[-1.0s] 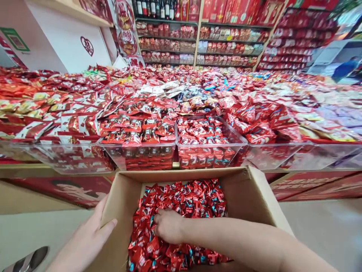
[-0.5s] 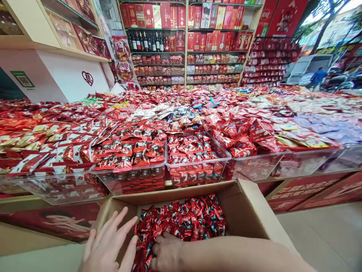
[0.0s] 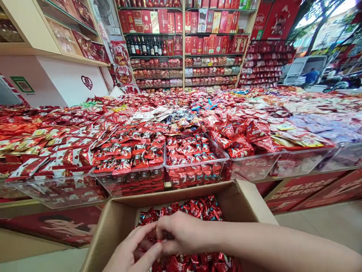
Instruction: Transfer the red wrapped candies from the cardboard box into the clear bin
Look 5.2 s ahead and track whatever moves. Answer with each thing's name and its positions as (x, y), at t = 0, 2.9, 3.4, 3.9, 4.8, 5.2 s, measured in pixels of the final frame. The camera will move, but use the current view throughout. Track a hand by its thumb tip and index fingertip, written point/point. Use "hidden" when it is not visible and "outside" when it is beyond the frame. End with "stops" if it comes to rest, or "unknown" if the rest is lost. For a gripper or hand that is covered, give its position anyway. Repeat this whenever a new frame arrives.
right hand: (159, 257)/(161, 246) (187, 140)/(184, 142) (177, 141)/(179, 139) (204, 193)/(197, 192) (209, 211)/(213, 214) (197, 217)/(202, 222)

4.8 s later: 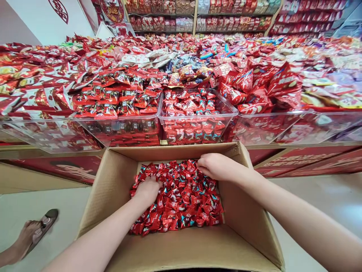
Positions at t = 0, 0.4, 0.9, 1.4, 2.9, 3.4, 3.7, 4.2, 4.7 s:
red wrapped candy: hidden hidden (167, 159) (169, 162) (180, 72) hidden hidden hidden hidden
right hand: (200, 167)/(203, 171) (186, 171)/(191, 175) (174, 156)/(177, 166) (174, 162)/(177, 164) (184, 80)/(182, 86) (179, 91)/(178, 95) (180, 120)/(176, 120) (189, 174)/(187, 175) (181, 165)/(186, 174)

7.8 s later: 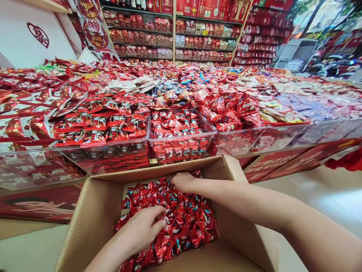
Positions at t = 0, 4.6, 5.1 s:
right hand: (175, 187)/(174, 188) (193, 192)/(194, 193) (183, 204)/(180, 196)

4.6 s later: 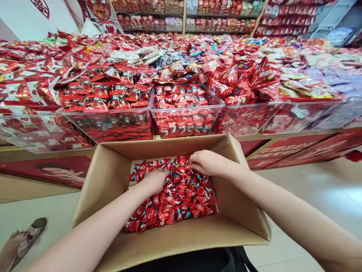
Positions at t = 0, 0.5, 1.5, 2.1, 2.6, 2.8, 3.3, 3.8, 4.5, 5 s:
red wrapped candy: hidden (178, 165) (175, 161) (200, 84) hidden hidden hidden hidden hidden hidden
right hand: (193, 166)/(194, 168) (181, 174)/(179, 167) (183, 171)/(180, 171) (209, 91)/(203, 96) (205, 95)/(204, 100) (206, 97)/(204, 102) (205, 93)/(202, 99) unknown

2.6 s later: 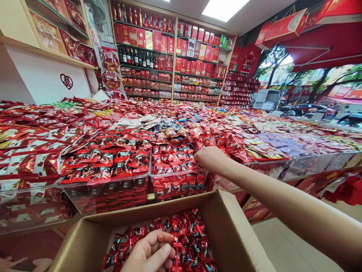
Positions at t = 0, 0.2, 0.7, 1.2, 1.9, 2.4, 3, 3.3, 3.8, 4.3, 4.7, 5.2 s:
red wrapped candy: hidden hidden hidden hidden (169, 236) (169, 230) (169, 234) (169, 232) (169, 160) hidden hidden hidden

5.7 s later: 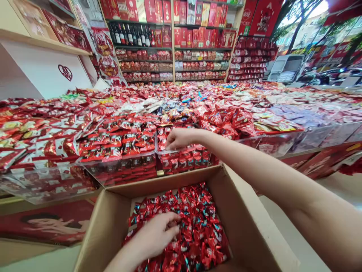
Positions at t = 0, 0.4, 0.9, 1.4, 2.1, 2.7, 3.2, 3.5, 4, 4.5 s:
red wrapped candy: hidden hidden hidden (179, 201) (177, 192) (174, 146) hidden hidden hidden hidden
left hand: (175, 225)/(180, 218) (161, 215)/(161, 209) (168, 218)/(167, 215) (178, 193)/(175, 201) (177, 197)/(173, 196) (174, 200)/(173, 198) (176, 203)/(175, 203) (179, 206)/(178, 206) (172, 206)/(174, 206) (151, 217)/(150, 212)
right hand: (170, 149)/(169, 151) (184, 184)/(181, 187) (191, 206)/(190, 209) (179, 196)/(182, 202) (179, 191)/(182, 193) (175, 145)/(172, 144) (177, 149)/(172, 153) (176, 152)/(171, 155) (173, 150)/(171, 149) (183, 199)/(179, 202)

